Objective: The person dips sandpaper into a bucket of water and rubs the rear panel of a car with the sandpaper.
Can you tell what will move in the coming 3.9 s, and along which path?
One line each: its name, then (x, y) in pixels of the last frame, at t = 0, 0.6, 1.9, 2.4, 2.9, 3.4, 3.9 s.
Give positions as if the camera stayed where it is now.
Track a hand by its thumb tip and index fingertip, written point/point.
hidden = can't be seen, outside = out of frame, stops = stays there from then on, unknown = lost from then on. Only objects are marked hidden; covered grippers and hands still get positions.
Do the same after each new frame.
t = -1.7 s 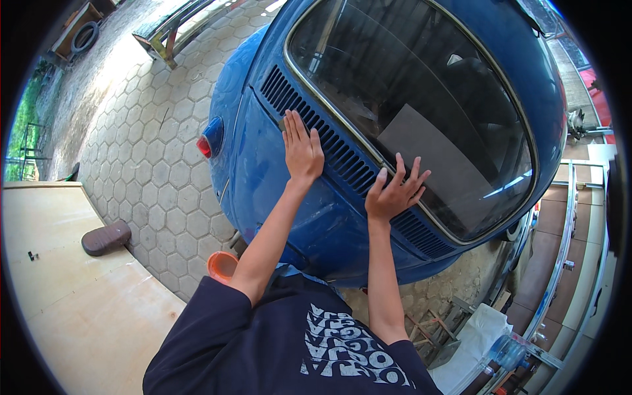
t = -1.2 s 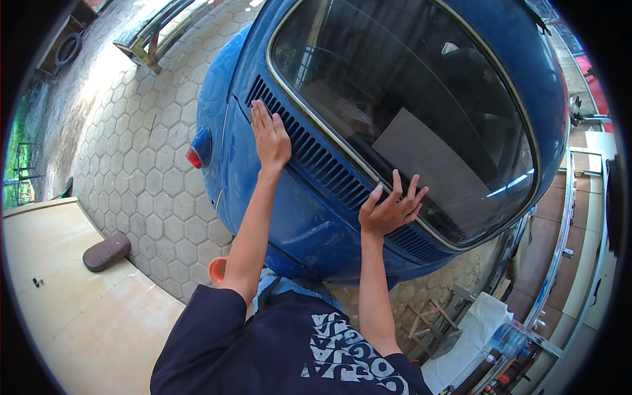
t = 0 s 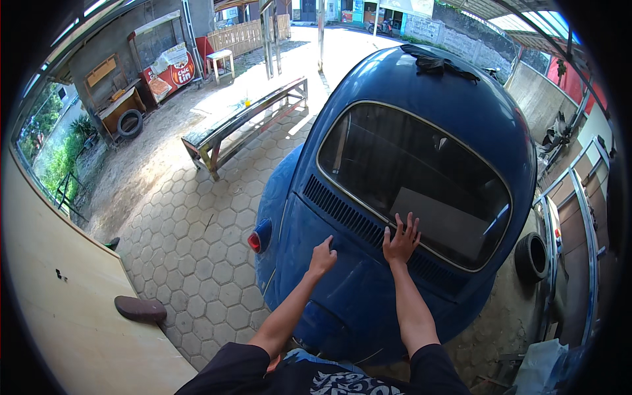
dark grey sandpaper: (287, 296) (243, 382) (273, 379) (278, 349) (282, 359) (300, 330) (391, 332)
left hand: (332, 250)/(330, 235) (240, 373)/(237, 374) (255, 390)/(254, 387) outside outside (220, 365)/(221, 366) (266, 305)/(269, 305)
right hand: (390, 229)/(399, 215) (360, 388)/(364, 386) (275, 382)/(278, 378) (278, 352)/(279, 347) (280, 361)/(282, 358) (302, 334)/(302, 339) (396, 332)/(396, 332)

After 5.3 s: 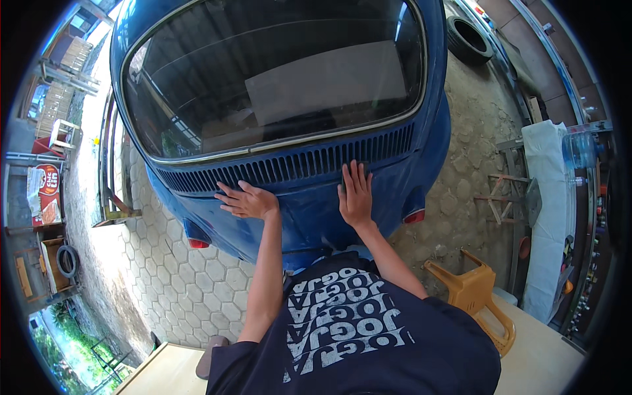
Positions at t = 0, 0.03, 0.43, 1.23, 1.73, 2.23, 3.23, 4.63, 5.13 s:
dark grey sandpaper: (354, 176) (354, 176) (342, 172) (322, 151) (304, 170) (294, 168) (284, 155) hidden (190, 179)
left hand: (236, 179)/(216, 181) (238, 180)/(217, 182) (242, 174)/(220, 176) (262, 159)/(238, 149) (272, 163)/(264, 145) (292, 178)/(285, 162) (295, 168)/(279, 148) unknown
right hand: (340, 186)/(344, 165) (340, 183)/(344, 162) (332, 178)/(333, 156) (310, 162)/(316, 137) (297, 175)/(293, 152) (296, 177)/(286, 153) (332, 121)/(329, 106) (338, 124)/(336, 108) unknown

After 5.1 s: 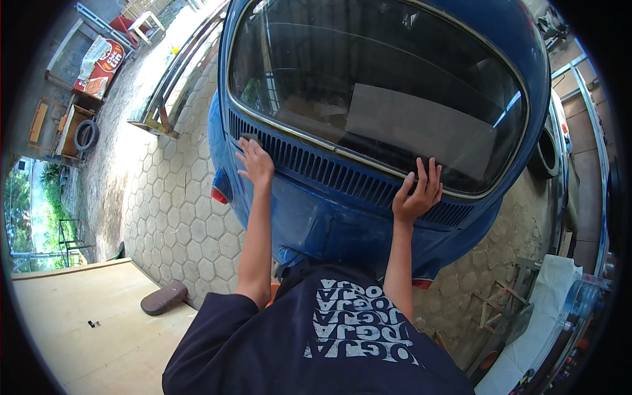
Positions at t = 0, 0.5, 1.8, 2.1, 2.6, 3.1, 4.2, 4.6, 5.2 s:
dark grey sandpaper: (251, 141) (265, 146) (290, 159) (288, 167) (280, 167) (264, 137) (241, 110) (245, 115) (273, 143)
left hand: (261, 143)/(244, 137) (251, 132)/(237, 128) (284, 152)/(276, 147) (294, 160)/(286, 164) (296, 176)/(275, 163) (273, 142)/(257, 137) (252, 119)/(241, 113) (254, 125)/(243, 115) (280, 150)/(272, 130)

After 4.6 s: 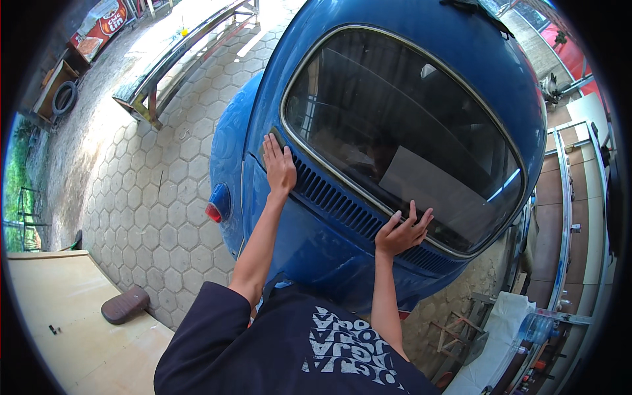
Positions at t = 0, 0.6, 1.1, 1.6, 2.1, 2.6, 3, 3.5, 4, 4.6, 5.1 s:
dark grey sandpaper: (276, 139) (307, 181) (277, 136) (306, 166) (338, 201) (390, 242) (418, 248) (437, 251) (419, 254) (431, 258) (443, 260)
left hand: (286, 153)/(273, 138) (313, 189)/(308, 166) (284, 138)/(276, 124) unknown

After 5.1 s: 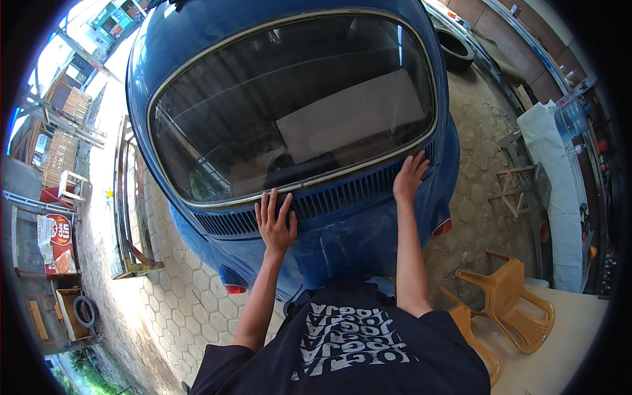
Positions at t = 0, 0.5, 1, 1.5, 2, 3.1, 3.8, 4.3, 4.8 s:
dark grey sandpaper: (415, 161) (378, 184) (382, 178) (386, 171) (418, 162) (354, 190) (357, 192) (360, 194) (360, 199)
left hand: (290, 216)/(288, 199) (289, 214)/(287, 196) (288, 212)/(286, 195) (304, 192)/(296, 178) (302, 194)/(296, 180) (302, 196)/(296, 181) (294, 212)/(293, 193) stops
right hand: (402, 166)/(417, 159) (371, 185)/(386, 170) unknown

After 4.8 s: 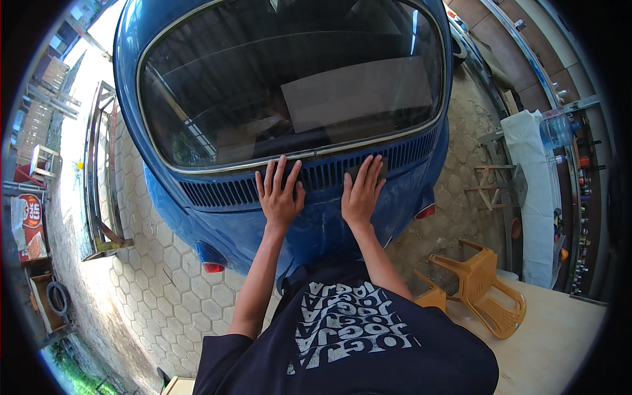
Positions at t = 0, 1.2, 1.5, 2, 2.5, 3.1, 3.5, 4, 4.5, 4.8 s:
dark grey sandpaper: (363, 172) (376, 172) (369, 180) (363, 197) (375, 153) (364, 182) (360, 178) (380, 161) (394, 149) (401, 151)
right hand: (348, 176)/(370, 156) (356, 176)/(375, 157) (349, 186)/(368, 165) (350, 200)/(365, 180) (364, 153)/(388, 138) (357, 178)/(379, 161) (353, 176)/(377, 159) (371, 162)/(392, 149) (385, 150)/(406, 147) (394, 149)/(412, 148)

